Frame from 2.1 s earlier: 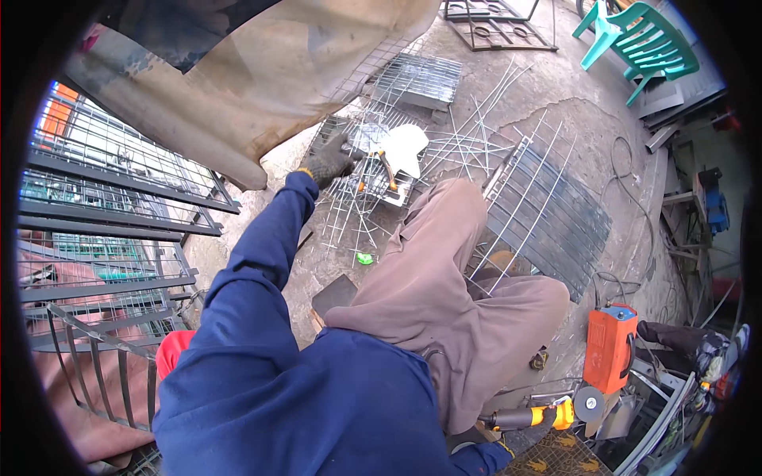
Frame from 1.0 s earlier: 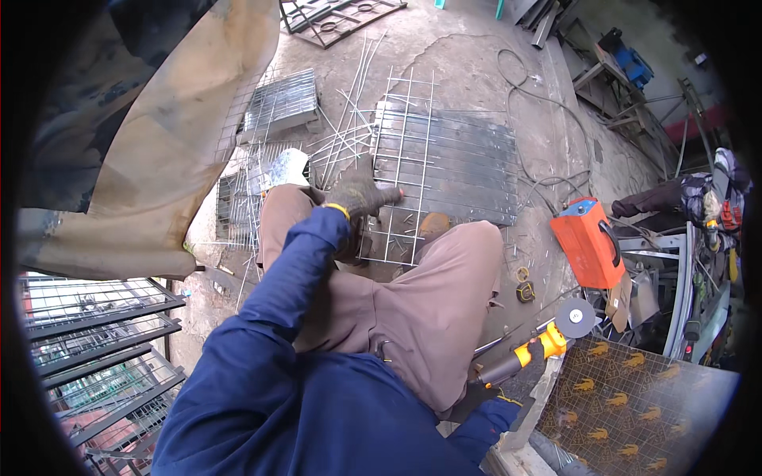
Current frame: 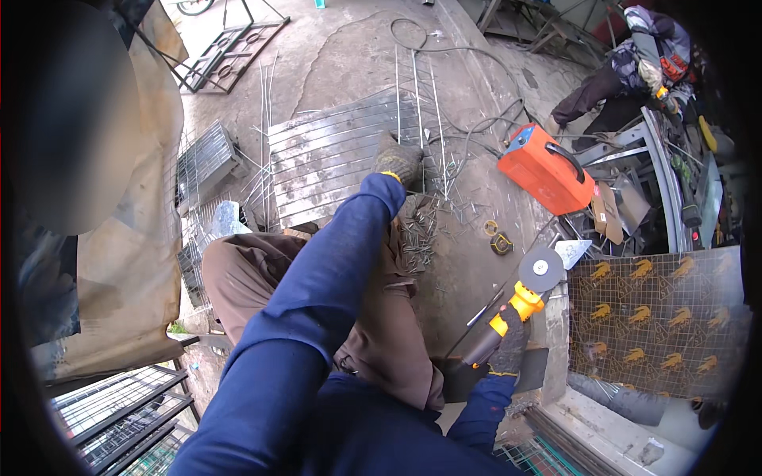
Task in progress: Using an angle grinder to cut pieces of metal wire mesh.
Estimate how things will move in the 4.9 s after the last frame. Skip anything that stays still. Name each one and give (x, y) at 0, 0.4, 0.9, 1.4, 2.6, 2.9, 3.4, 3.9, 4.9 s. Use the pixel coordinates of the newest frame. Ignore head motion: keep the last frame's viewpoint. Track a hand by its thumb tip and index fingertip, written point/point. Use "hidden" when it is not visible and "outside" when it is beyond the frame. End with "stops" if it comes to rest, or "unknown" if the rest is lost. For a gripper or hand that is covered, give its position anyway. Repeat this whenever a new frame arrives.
yellow and black angle grinder: (519, 306) (516, 303) (515, 305) (513, 297) (492, 257) (492, 256) (491, 261) (491, 260) (489, 234)
narrow wire mesh strip: (419, 125) (432, 135) (425, 127) (421, 128) (418, 121) stops
left hand: (415, 149)/(390, 136) (407, 157)/(394, 146) (403, 159)/(392, 149) (428, 158)/(415, 134) (428, 153)/(415, 129) stops
right hand: (504, 309)/(511, 303) (504, 309)/(510, 304) (503, 312)/(509, 306) (493, 304)/(508, 295) (472, 266)/(490, 252) (471, 266)/(489, 252) (469, 270)/(489, 255) (470, 269)/(488, 255) (469, 247)/(485, 234)

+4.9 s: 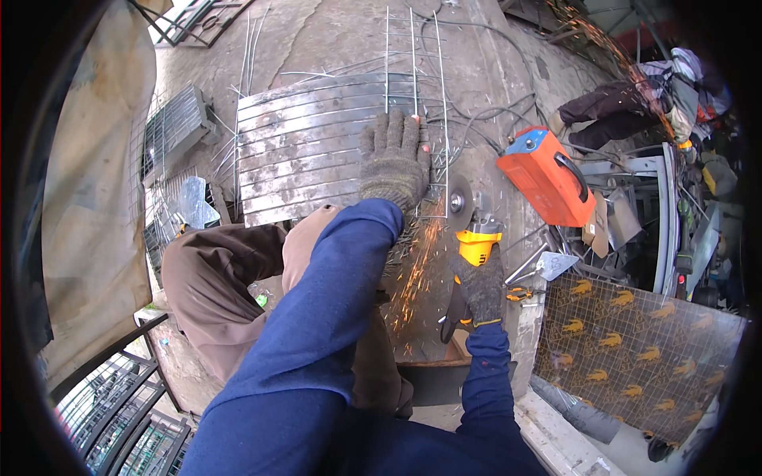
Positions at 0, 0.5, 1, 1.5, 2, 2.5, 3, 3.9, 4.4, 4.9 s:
yellow and black angle grinder: (476, 246) (475, 247) (481, 209) (480, 208) (477, 188) (478, 179) (477, 172) (478, 148) (475, 131) (475, 120)
right hand: (453, 259)/(472, 244) (452, 256)/(469, 243) (458, 221)/(479, 211) (457, 221)/(475, 212) (455, 201)/(472, 193) (455, 191)/(473, 184) (455, 184)/(471, 180) (454, 164)/(472, 157) (453, 144)/(469, 139) (453, 135)/(469, 130)

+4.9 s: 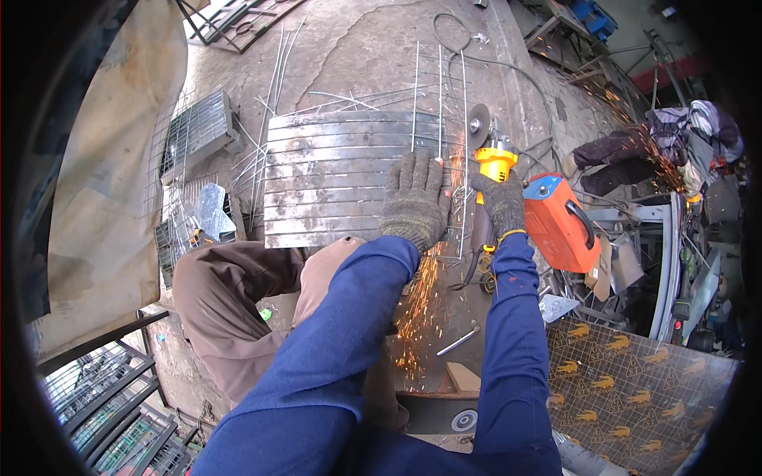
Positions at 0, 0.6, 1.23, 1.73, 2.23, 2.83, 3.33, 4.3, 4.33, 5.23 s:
yellow and black angle grinder: (495, 165) (494, 154) (494, 141) (491, 135) (490, 118) (492, 122) (502, 265) (521, 250) (520, 241) (494, 150)
narrow wire mesh strip: (441, 149) (442, 148) (441, 150) (441, 150) (438, 149) (444, 149) (441, 161) (437, 210) stops
left hand: (446, 192)/(435, 158) (446, 192)/(436, 158) (447, 192)/(436, 158) (446, 192)/(436, 159) (446, 193)/(435, 160) (449, 194)/(438, 159) (448, 217)/(437, 179) (453, 208)/(440, 166) stops
right hand: (473, 179)/(488, 175) (472, 167)/(488, 165) (471, 155)/(492, 154) (472, 147)/(488, 150) (475, 132)/(490, 133) (475, 139)/(488, 141) (484, 272)/(493, 267) (500, 263)/(510, 254) (499, 251)/(510, 242) (473, 165)/(486, 161)

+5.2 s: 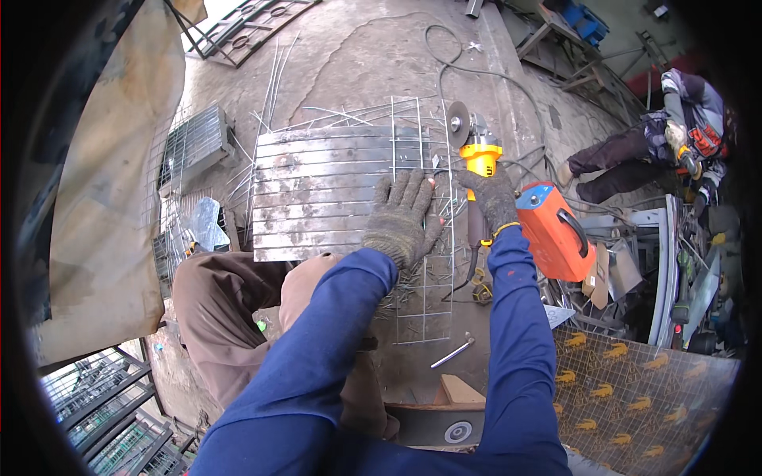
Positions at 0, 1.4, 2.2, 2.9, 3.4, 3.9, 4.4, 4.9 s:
yellow and black angle grinder: (480, 161) (490, 311) (501, 364) (512, 375) (472, 346) (431, 311) (428, 308) (428, 318)
narrow wire mesh strip: (424, 218) (424, 212) (351, 211) (373, 226) stops
left hand: (438, 219)/(425, 177) (450, 226)/(429, 175) (364, 185)/(329, 159) (452, 415)/(447, 382) (415, 390)/(420, 358) (169, 217)/(175, 210) (170, 210)/(174, 208) (177, 210)/(182, 208)
right hand: (459, 177)/(473, 172) (477, 302)/(485, 292) (490, 338)/(487, 330) (508, 369)/(504, 364) (466, 347)/(462, 344) (423, 313)/(420, 318) (416, 312)/(427, 314) (422, 325)/(437, 322)

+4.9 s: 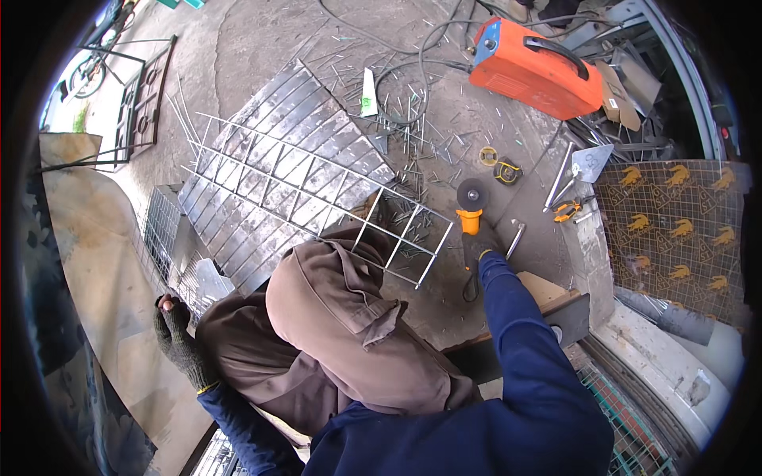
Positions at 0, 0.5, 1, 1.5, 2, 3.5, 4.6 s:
yellow and black angle grinder: (470, 225) (456, 272) stops
narrow wire mesh strip: (316, 196) (316, 196) (316, 196) (316, 196) (316, 196) (313, 221) (275, 169)
wire mesh strip with protruding ends: hidden hidden hidden hidden hidden (224, 296) (187, 311)
left hand: (164, 302)/(170, 294) (187, 285)/(190, 276) (190, 285)/(191, 275) (188, 288)/(189, 277) (199, 290)/(203, 282) (284, 328)/(272, 338) (230, 360)/(237, 360)
right hand: (467, 236)/(482, 225) (456, 247)/(473, 226) (321, 405)/(325, 366) (310, 441)/(304, 406) (312, 432)/(293, 399) (394, 221)/(393, 174) (392, 119)/(406, 106)

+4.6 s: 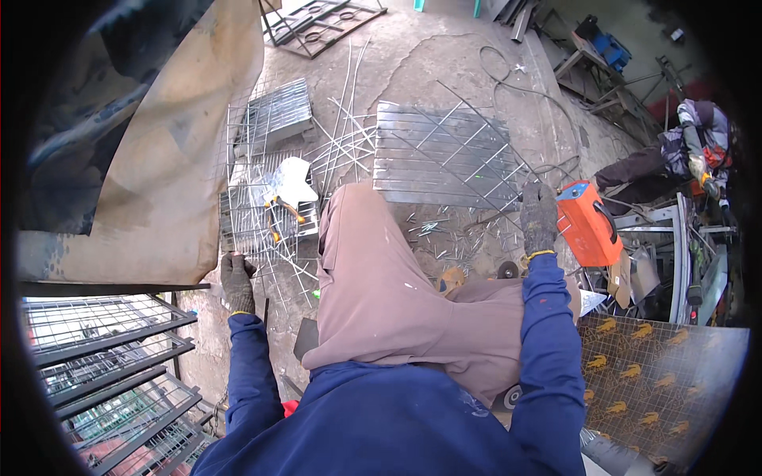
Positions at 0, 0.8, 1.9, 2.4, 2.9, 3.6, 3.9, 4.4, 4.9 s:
narrow wire mesh strip: (470, 157) (496, 178) (476, 174) stops
wire mesh strip with protruding ends: (246, 178) (425, 122) (410, 146) (417, 151) (426, 163) (435, 164) stops
left hand: (236, 251)/(240, 257) (397, 145)/(396, 151) (394, 167)/(388, 173) (396, 177)/(395, 183) (396, 192)/(386, 196) (403, 200)/(381, 190) (408, 189)/(391, 168) (404, 213)/(411, 176) (399, 212)/(405, 181)
right hand: (527, 188)/(531, 188) (490, 172)/(479, 178) (472, 195)/(481, 174) (477, 207)/(485, 190) (480, 214)/(491, 195) (478, 216)/(489, 192) (488, 210)/(495, 193) stops

